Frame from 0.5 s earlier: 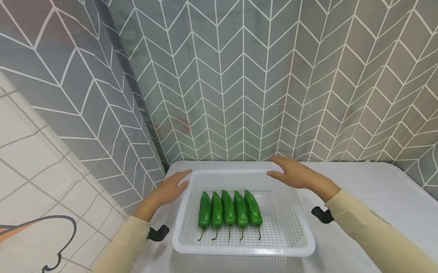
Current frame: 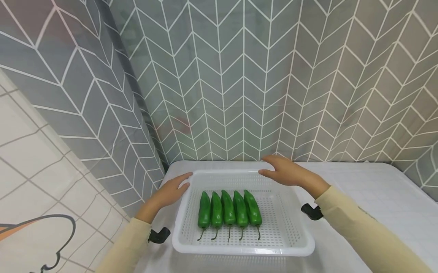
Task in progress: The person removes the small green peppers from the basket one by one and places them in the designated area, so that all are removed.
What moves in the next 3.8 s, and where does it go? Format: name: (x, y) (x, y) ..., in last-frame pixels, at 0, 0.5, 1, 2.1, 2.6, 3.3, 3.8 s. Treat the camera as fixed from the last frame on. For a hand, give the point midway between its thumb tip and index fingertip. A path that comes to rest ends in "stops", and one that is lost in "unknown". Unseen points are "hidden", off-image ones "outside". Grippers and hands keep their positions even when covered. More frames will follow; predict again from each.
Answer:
right hand: (260, 166) (253, 172) (252, 178) (251, 192) (250, 197) (251, 202) (249, 202)

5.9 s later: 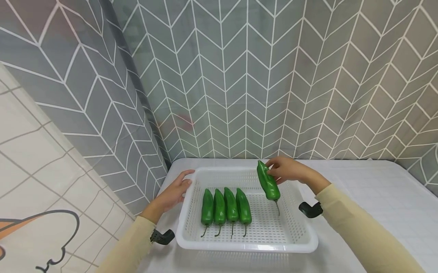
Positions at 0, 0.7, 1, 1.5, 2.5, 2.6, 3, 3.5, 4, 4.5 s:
small green pepper: (268, 181) (281, 177) (287, 178) (296, 180) (307, 184) (308, 185) (309, 189) (308, 194) (310, 200) (311, 202)
right hand: (265, 172) (278, 168) (284, 169) (295, 170) (307, 175) (309, 176) (309, 180) (308, 186) (308, 193) (309, 195)

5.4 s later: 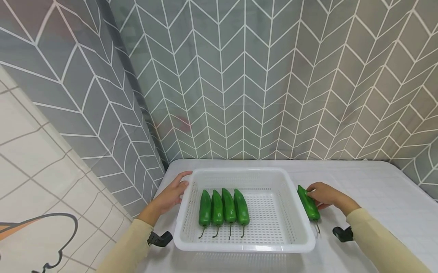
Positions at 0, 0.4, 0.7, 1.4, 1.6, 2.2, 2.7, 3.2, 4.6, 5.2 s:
right hand: (309, 195) (308, 190) (307, 186) (303, 176) (302, 174) (296, 166) (292, 161) (284, 156) (262, 156) (257, 161)

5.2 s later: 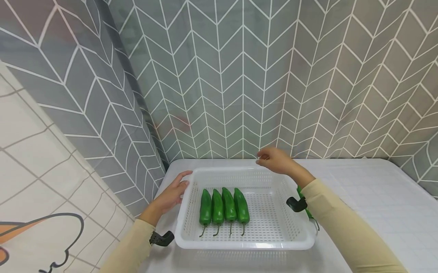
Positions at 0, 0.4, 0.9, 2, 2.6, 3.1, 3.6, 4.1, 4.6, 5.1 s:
right hand: (257, 160) (251, 166) (247, 171) (241, 184) (241, 194) (240, 198) (240, 199) (239, 199) (241, 196) (240, 193)

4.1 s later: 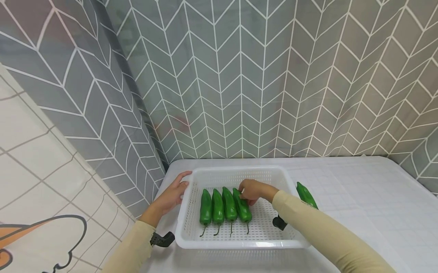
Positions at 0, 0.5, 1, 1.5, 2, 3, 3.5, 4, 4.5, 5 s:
small green pepper: (242, 206) (244, 204) (244, 202) (245, 199) (247, 197) (249, 191) (253, 189) (255, 187) (258, 184) (260, 183)
right hand: (239, 198) (240, 195) (240, 193) (241, 191) (243, 188) (246, 183) (249, 181) (252, 179) (254, 176) (257, 174)

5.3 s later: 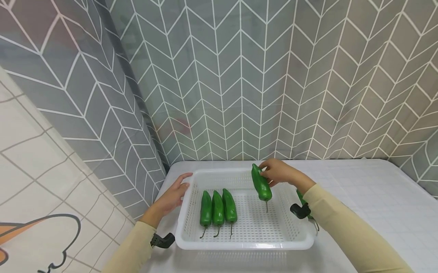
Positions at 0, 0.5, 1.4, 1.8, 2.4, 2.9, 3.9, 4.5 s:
small green pepper: (261, 183) (264, 181) (269, 181) (272, 180) (275, 180) (279, 180) (286, 180) (290, 180)
right hand: (258, 174) (262, 172) (266, 171) (270, 171) (273, 170) (278, 171) (285, 171) (289, 171)

